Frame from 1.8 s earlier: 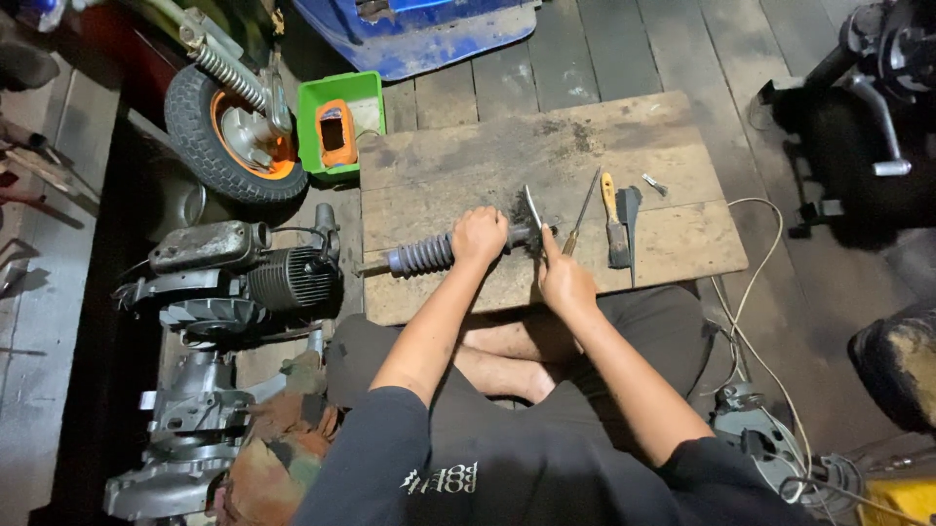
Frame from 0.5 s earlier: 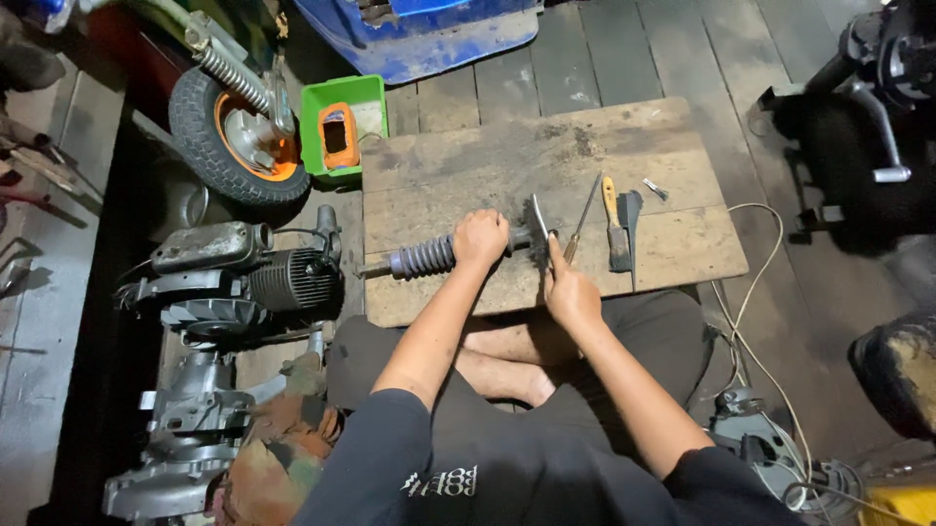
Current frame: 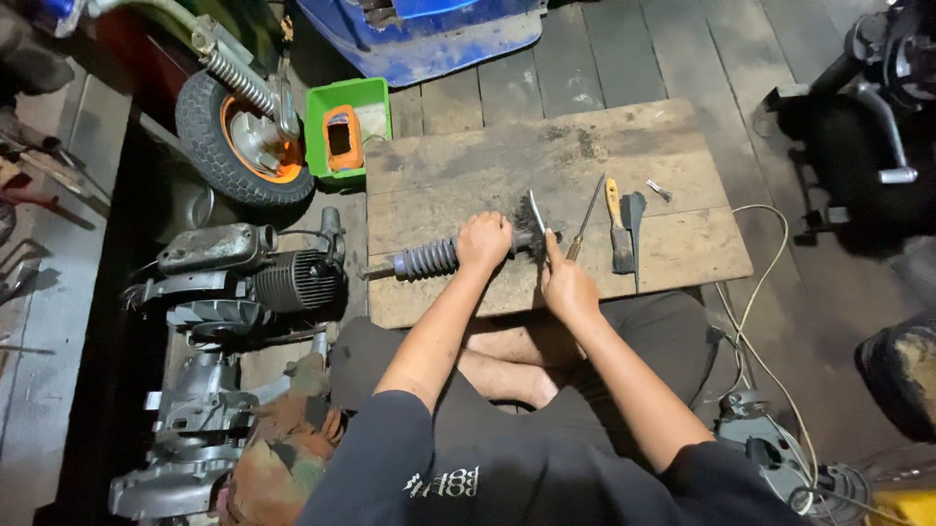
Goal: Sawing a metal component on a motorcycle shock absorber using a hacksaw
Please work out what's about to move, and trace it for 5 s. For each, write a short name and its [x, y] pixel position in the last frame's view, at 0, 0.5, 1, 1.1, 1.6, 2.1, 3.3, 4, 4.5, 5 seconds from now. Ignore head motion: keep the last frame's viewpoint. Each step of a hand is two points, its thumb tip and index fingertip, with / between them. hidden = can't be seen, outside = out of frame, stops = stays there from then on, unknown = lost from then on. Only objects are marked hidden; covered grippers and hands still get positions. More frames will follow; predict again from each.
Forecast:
wire brush with dark bristles: [540, 234] [545, 247] [550, 264] [550, 260] [549, 260] [544, 247] [545, 245] [546, 254] [542, 238] [542, 236]
right hand: [547, 271]/[547, 233] [555, 285]/[554, 248] [561, 305]/[560, 268] [561, 300]/[561, 262] [559, 301]/[559, 265] [553, 287]/[553, 248] [554, 283]/[554, 247] [560, 292]/[557, 257] [551, 273]/[552, 237] [549, 269]/[552, 234]

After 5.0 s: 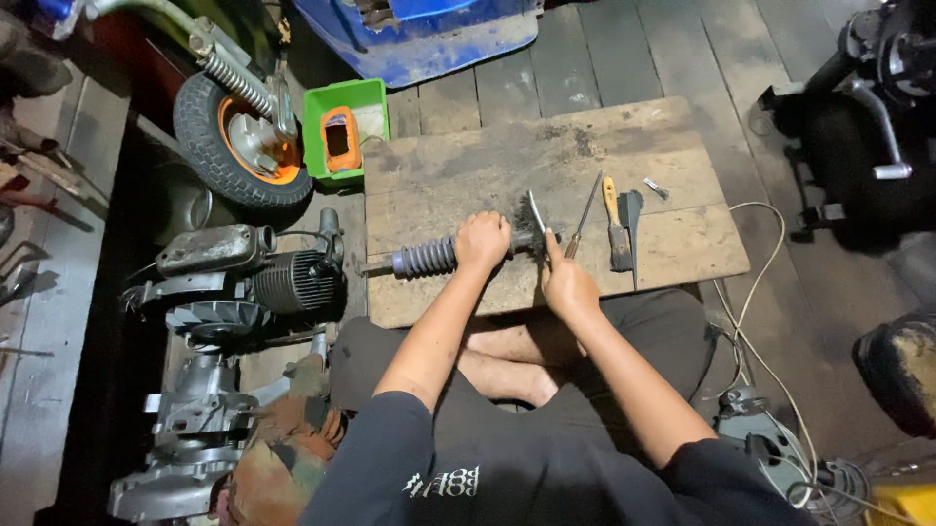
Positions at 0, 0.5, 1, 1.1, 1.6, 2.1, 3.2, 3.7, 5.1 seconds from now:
wire brush with dark bristles: [540, 234] [542, 243] [543, 260] [544, 248] [545, 257] [547, 254] [544, 237] stops
right hand: [547, 267]/[549, 232] [552, 279]/[552, 242] [553, 298]/[552, 261] [552, 286]/[552, 249] [556, 297]/[556, 259] [557, 296]/[554, 257] [553, 273]/[554, 238] stops

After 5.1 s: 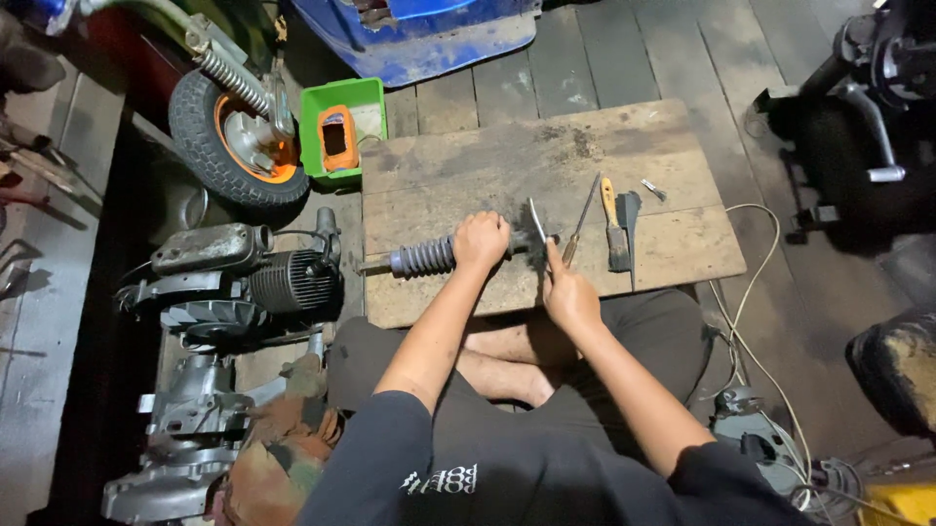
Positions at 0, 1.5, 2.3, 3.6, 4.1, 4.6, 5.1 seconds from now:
wire brush with dark bristles: [540, 240] [549, 265] [547, 250] [538, 238] [547, 256] [546, 263] [540, 261]
right hand: [550, 280]/[549, 240] [562, 307]/[560, 267] [554, 290]/[554, 254] [545, 274]/[547, 238] [555, 293]/[557, 257] [557, 306]/[556, 269] [551, 301]/[549, 264]

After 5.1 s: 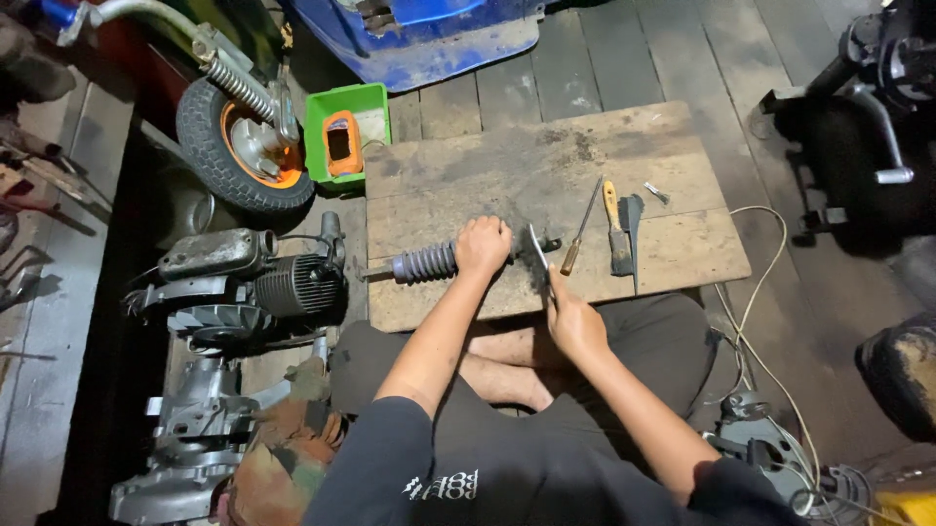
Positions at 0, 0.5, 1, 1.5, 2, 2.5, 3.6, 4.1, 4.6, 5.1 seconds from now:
wire brush with dark bristles: [541, 264] [538, 246] [546, 244] [551, 251] [552, 264] [550, 255] [550, 257] [546, 248] [545, 239] [547, 240]
right hand: [552, 304]/[551, 267] [545, 281]/[547, 248] [554, 279]/[555, 246] [558, 290]/[560, 254] [563, 305]/[561, 267] [560, 295]/[560, 259] [561, 297]/[557, 263] [554, 286]/[553, 251] [552, 275]/[554, 241] [553, 276]/[554, 242]

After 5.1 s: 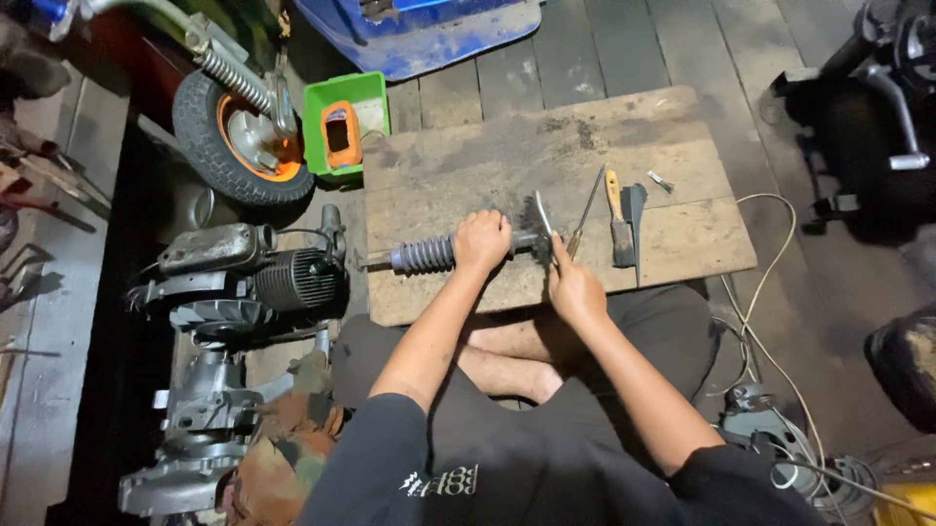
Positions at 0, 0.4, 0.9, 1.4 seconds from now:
wire brush with dark bristles: [546, 234] [555, 248] [550, 256] [555, 247]
right hand: [552, 270]/[552, 235] [563, 288]/[561, 253] [562, 298]/[559, 261] [563, 287]/[562, 253]

